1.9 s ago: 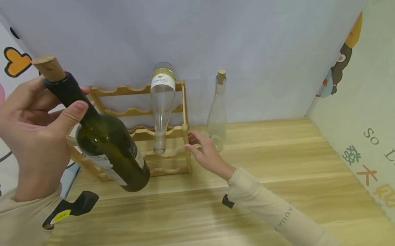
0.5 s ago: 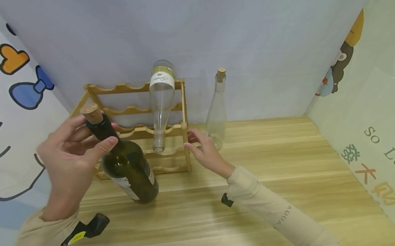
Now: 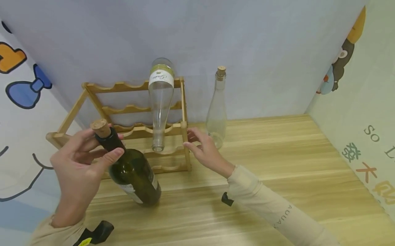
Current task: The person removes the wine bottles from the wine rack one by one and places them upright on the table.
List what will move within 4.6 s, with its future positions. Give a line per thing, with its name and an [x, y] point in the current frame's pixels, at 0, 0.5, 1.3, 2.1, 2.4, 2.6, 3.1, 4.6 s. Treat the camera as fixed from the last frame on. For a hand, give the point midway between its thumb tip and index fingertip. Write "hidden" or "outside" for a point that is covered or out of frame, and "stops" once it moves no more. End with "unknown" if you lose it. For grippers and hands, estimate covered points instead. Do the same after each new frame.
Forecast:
dark green wine bottle with cork: [131, 172] [130, 176] [132, 182] [133, 183] [132, 183] [132, 183] stops
left hand: [118, 136] [116, 142] [120, 152] [121, 156] [120, 156] [108, 153] [85, 145] [66, 131]
right hand: [182, 137] [182, 137] [182, 137] [182, 136] [182, 136] [183, 137] [189, 142] [117, 165]

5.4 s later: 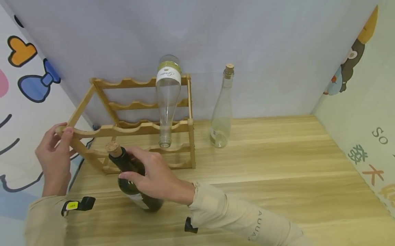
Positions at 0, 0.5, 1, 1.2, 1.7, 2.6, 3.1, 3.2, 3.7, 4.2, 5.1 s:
dark green wine bottle with cork: [136, 183] [138, 184] [148, 188] [156, 190] [177, 180] [204, 166] [215, 159] [217, 157] [228, 146] [238, 136] [248, 122]
right hand: [120, 163] [123, 163] [134, 166] [142, 167] [164, 160] [195, 145] [208, 137] [210, 136] [224, 123] [234, 113] [244, 97]

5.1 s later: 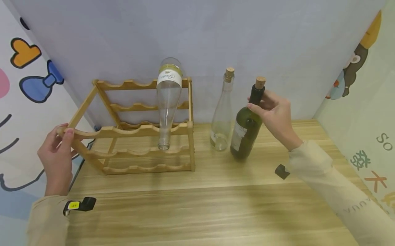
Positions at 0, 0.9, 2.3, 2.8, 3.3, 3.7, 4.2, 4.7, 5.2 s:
dark green wine bottle with cork: [248, 125] [251, 118] [249, 117] [249, 118] stops
left hand: [76, 127] [76, 127] [76, 127] [75, 127] [76, 127] [70, 126] [60, 123] [78, 118] [109, 120]
right hand: [244, 100] [247, 95] [247, 96] [249, 98] [256, 96] [255, 99] [239, 107] [218, 117] [199, 123]

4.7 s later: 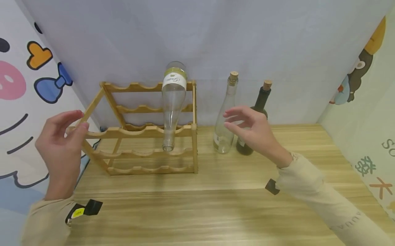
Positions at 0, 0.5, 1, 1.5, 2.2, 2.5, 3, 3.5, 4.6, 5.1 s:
clear uncorked bottle with white and gold label: [173, 102] [173, 102] [173, 102] [173, 102] [173, 102] [173, 102] [173, 102] [174, 102] [169, 95] [164, 97]
left hand: [86, 117] [116, 120] [138, 123] [156, 128] [170, 136] [172, 133] [173, 131] [174, 129] [168, 114] [163, 111]
right hand: [221, 119] [203, 125] [192, 128] [190, 130] stops

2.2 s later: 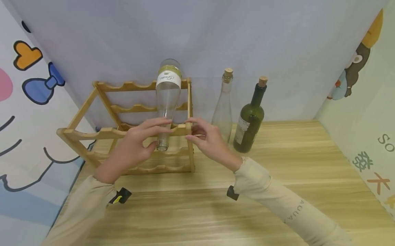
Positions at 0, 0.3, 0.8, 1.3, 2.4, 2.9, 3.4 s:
clear uncorked bottle with white and gold label: [167, 100] [167, 100] [167, 100] [168, 101] [161, 94] [155, 96] [151, 96]
left hand: [164, 136] [167, 133] [168, 131] [168, 128] [160, 114] [154, 111] [144, 104]

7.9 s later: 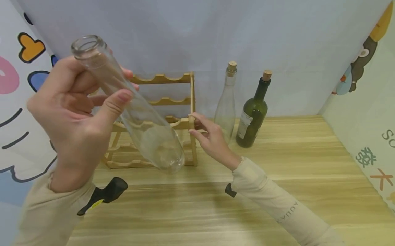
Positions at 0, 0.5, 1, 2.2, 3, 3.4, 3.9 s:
clear uncorked bottle with white and gold label: hidden hidden [155, 139] [168, 154] [170, 160] [172, 162] [174, 165]

